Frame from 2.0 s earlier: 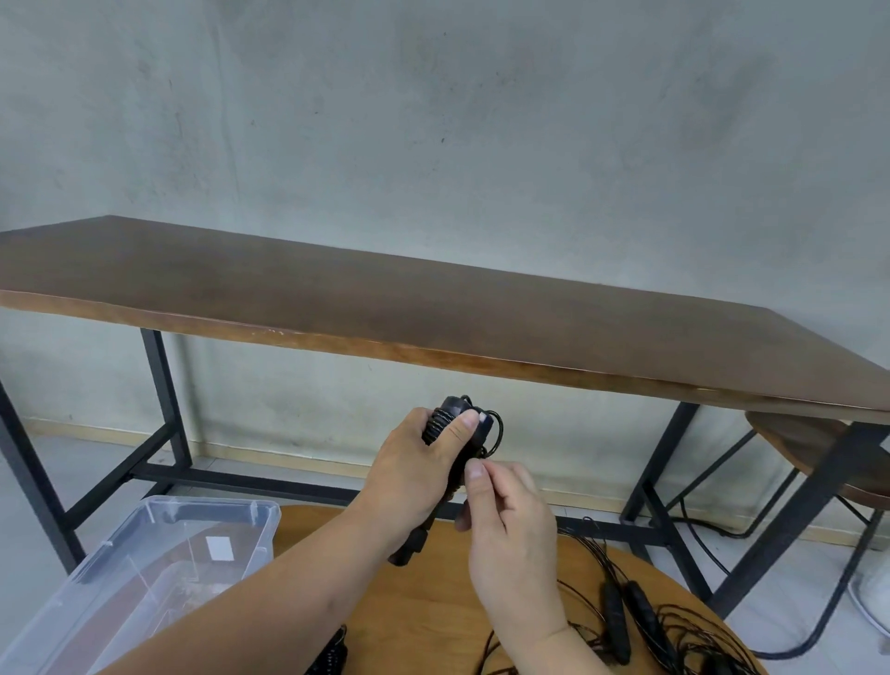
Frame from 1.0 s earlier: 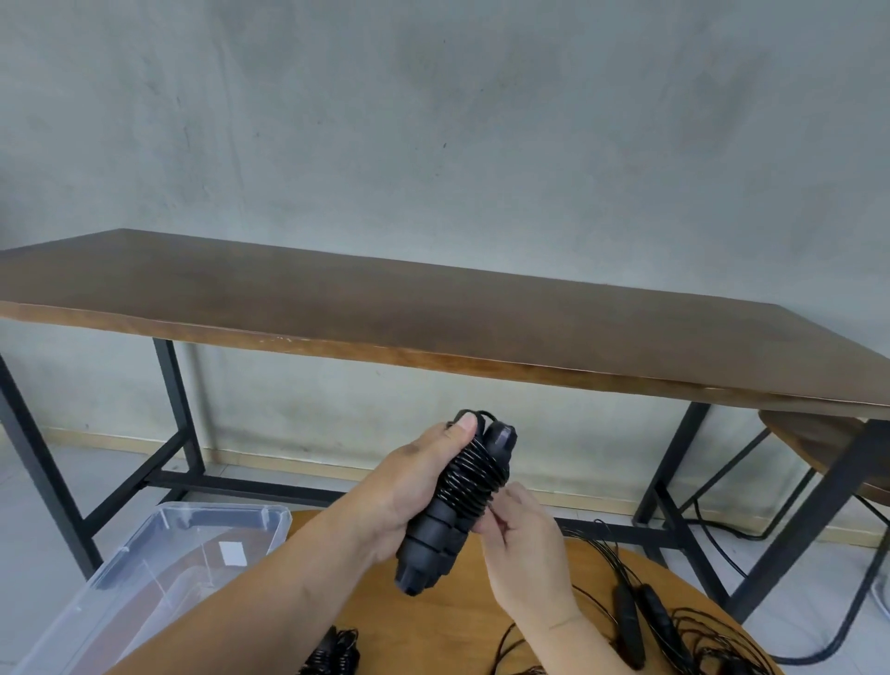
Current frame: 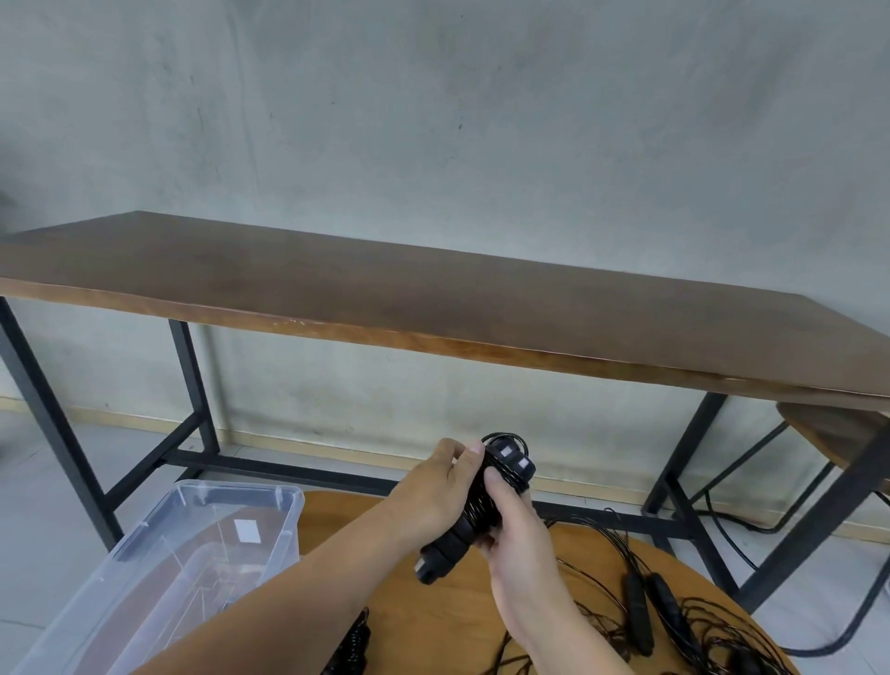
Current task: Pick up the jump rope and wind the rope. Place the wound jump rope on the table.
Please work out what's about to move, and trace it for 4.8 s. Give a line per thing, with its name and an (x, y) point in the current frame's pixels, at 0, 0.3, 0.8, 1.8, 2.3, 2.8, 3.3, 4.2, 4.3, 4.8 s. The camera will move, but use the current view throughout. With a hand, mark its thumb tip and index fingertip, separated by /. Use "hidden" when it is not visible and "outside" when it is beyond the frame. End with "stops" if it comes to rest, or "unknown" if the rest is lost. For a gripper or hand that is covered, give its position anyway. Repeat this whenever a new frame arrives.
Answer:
black jump rope with foam handles: (478, 504) (489, 544) (489, 651) outside (389, 665) (389, 668) (397, 671) outside stops
left hand: (477, 435)/(474, 464) (479, 477)/(473, 501) (473, 596)/(454, 603) outside/(373, 646) outside/(374, 654) outside/(372, 648) outside/(383, 647) outside outside outside/(582, 646)
right hand: (487, 466)/(472, 458) (509, 479)/(472, 501) (495, 583)/(457, 614) (419, 644)/(406, 674) (413, 630)/(394, 668) (398, 644)/(397, 661) (403, 643)/(409, 663) outside outside (631, 674)/outside

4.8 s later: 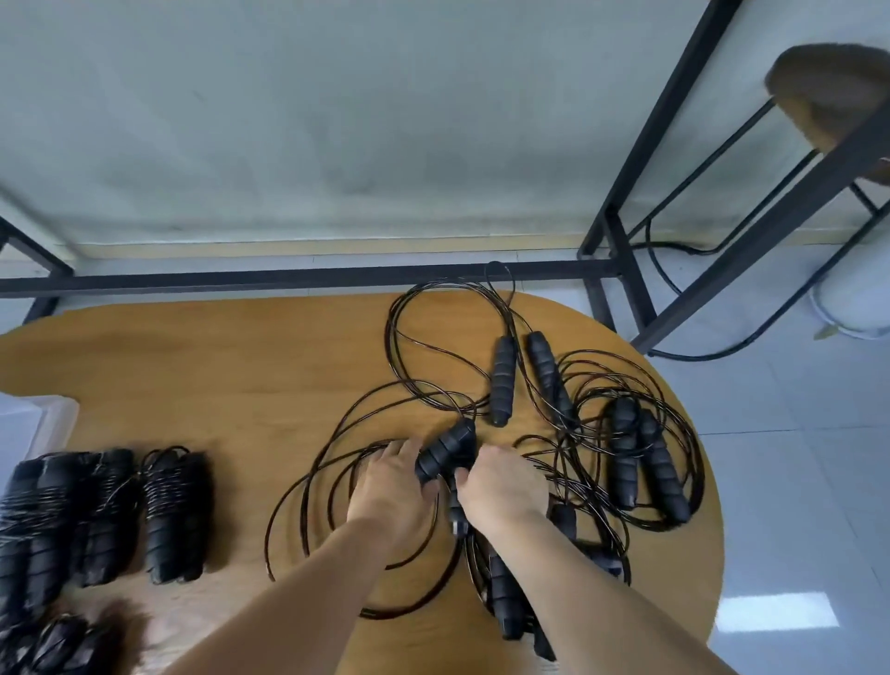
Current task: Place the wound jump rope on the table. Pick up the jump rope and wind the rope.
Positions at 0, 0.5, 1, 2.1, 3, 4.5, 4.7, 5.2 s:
black jump rope with foam handles: (449, 459) (415, 477) (253, 500) outside hidden hidden hidden hidden
left hand: (435, 475)/(418, 433) (412, 469)/(407, 470) (214, 461)/(244, 483) outside unknown
right hand: (463, 459)/(475, 465) (416, 466)/(447, 482) (277, 488)/(309, 513) outside unknown

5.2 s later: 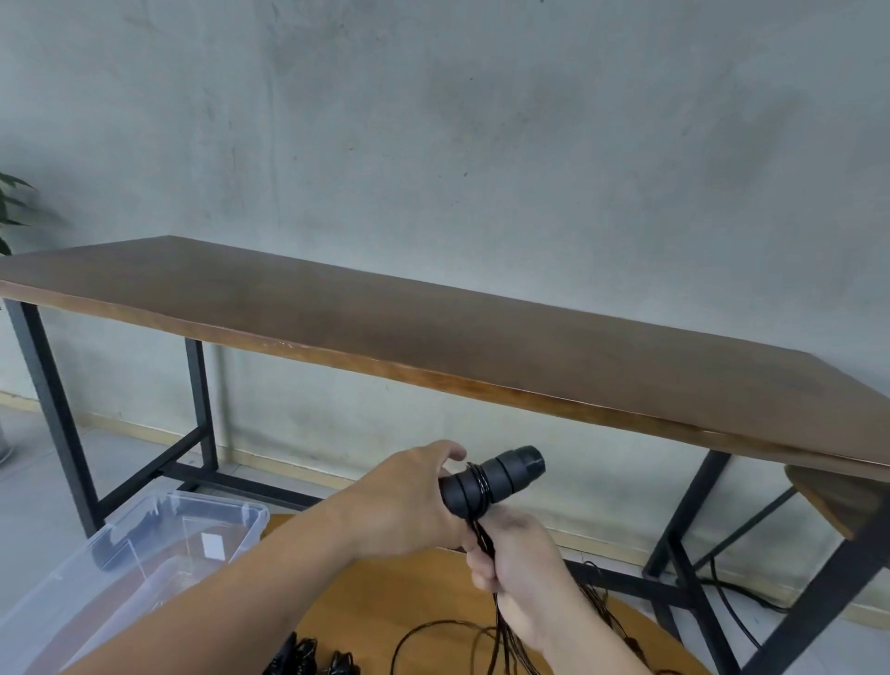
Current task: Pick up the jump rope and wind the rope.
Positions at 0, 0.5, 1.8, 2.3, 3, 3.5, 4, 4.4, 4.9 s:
black jump rope with foam handles: (473, 488) (461, 519) (479, 486) (470, 542) (487, 548) (449, 497) (450, 515) (442, 538) (455, 489)
left hand: (475, 525)/(477, 449) (423, 512)/(440, 493) (458, 506)/(459, 504) (429, 521)/(447, 503) (472, 574)/(498, 490) (473, 532)/(465, 487) (448, 512)/(464, 470) (437, 547)/(467, 503) (477, 534)/(460, 516)
right hand: (472, 507)/(460, 531) (468, 554)/(491, 583) (471, 518)/(451, 545) (460, 574)/(482, 610) (463, 520)/(481, 515) (458, 536)/(432, 558) (459, 555)/(481, 583) (459, 532)/(470, 533) (472, 470)/(471, 478)

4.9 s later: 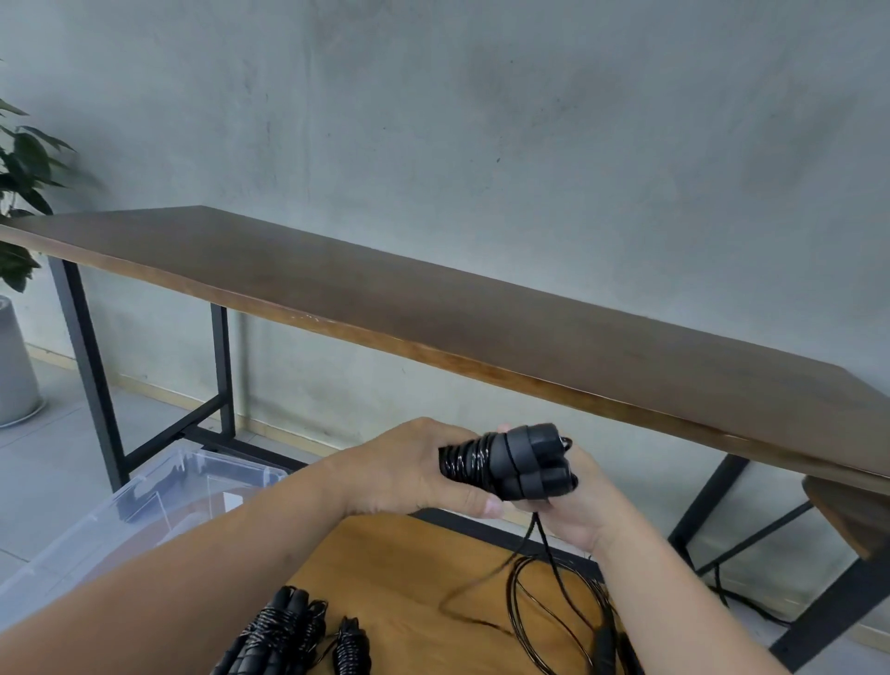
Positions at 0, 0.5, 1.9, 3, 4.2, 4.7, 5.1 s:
black jump rope with foam handles: (480, 463) (453, 453) (476, 484) (480, 549) (461, 490) (491, 554) (478, 531)
left hand: (501, 507)/(484, 489) (478, 484)/(486, 433) (504, 504)/(487, 490) (487, 593)/(488, 538) (482, 515)/(490, 462) (492, 586)/(510, 527) (513, 557)/(525, 519)
right hand: (496, 448)/(496, 454) (473, 493)/(458, 531) (503, 489)/(489, 491) (488, 545)/(502, 525) (468, 554)/(480, 583) (516, 524)/(527, 536) (511, 486)/(507, 489)

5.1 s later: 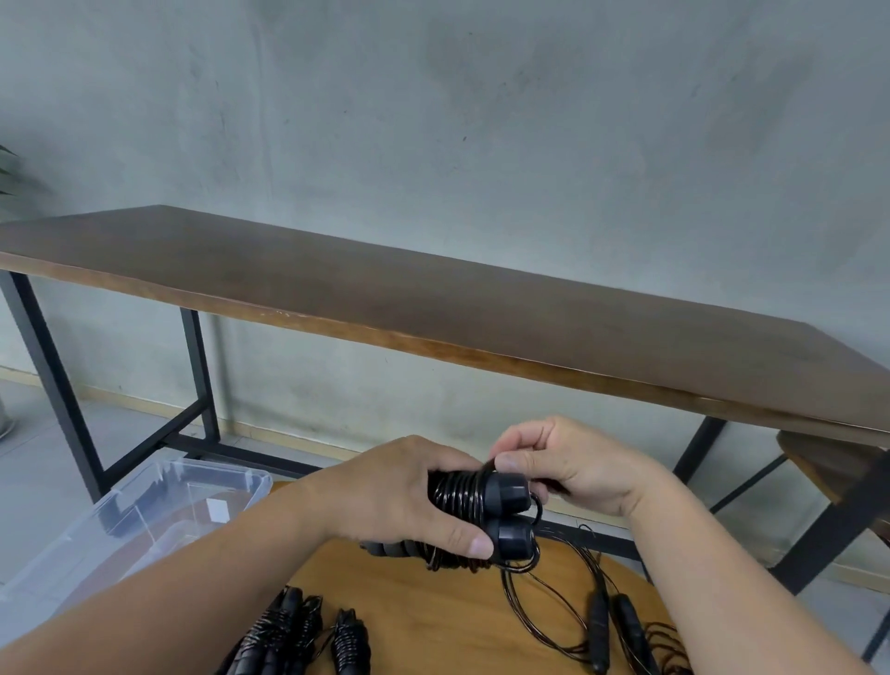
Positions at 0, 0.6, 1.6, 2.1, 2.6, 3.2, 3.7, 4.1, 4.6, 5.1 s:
black jump rope with foam handles: (456, 515) (450, 507) (430, 490) (444, 495) (455, 505) (456, 508) (450, 494) (465, 489) (477, 484) (468, 492)
left hand: (491, 538)/(503, 499) (486, 491)/(495, 446) (451, 453)/(473, 464) (470, 456)/(489, 468) (488, 476)/(502, 474) (491, 482)/(505, 472) (480, 459)/(489, 463) (485, 449)/(490, 451) (492, 438)/(498, 439) (457, 436)/(477, 441)
right hand: (487, 467)/(484, 470) (490, 483)/(463, 496) (502, 479)/(495, 442) (505, 448)/(505, 432) (524, 440)/(500, 430) (521, 453)/(508, 484) (521, 448)/(503, 448) (517, 461)/(508, 470) (527, 457)/(516, 466) (480, 471)/(496, 444)

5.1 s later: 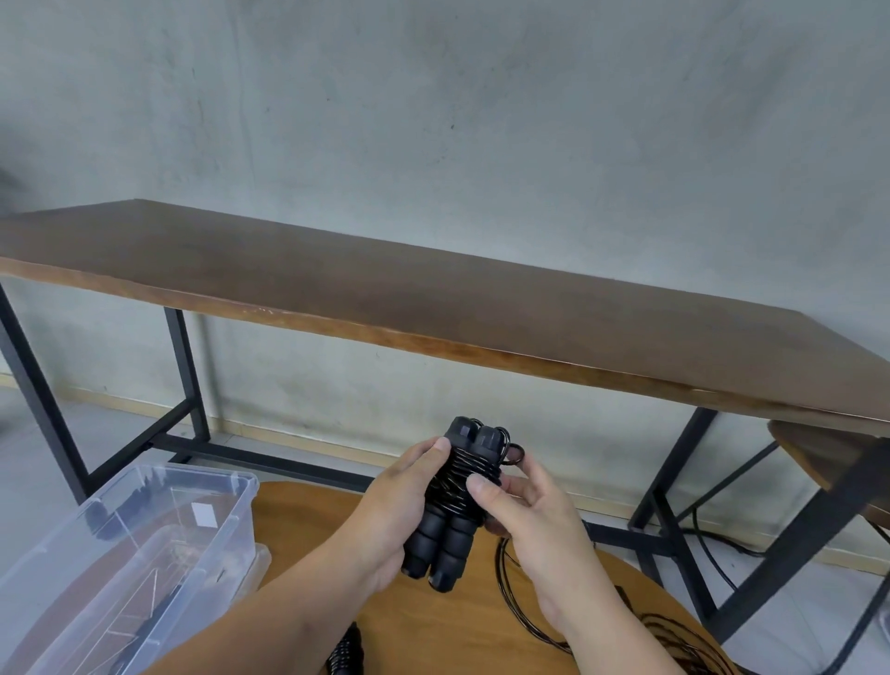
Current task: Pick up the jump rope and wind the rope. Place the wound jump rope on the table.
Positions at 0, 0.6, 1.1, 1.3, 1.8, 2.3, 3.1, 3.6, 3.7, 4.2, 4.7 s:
black jump rope with foam handles: (456, 498) (413, 541) (348, 652) (356, 664) outside (324, 653) (315, 640) (299, 664) stops
left hand: (445, 439)/(466, 443) (397, 500)/(411, 495) (340, 609)/(340, 595) (347, 619)/(343, 609) (322, 636)/(309, 617) (314, 637)/(291, 613) (327, 638)/(325, 661) outside outside outside outside
right hand: (469, 475)/(485, 446) (427, 512)/(417, 517) (353, 611)/(351, 615) (359, 619)/(362, 618) (336, 645)/(338, 645) (327, 621)/(342, 617) (362, 631)/(354, 654) outside outside outside outside

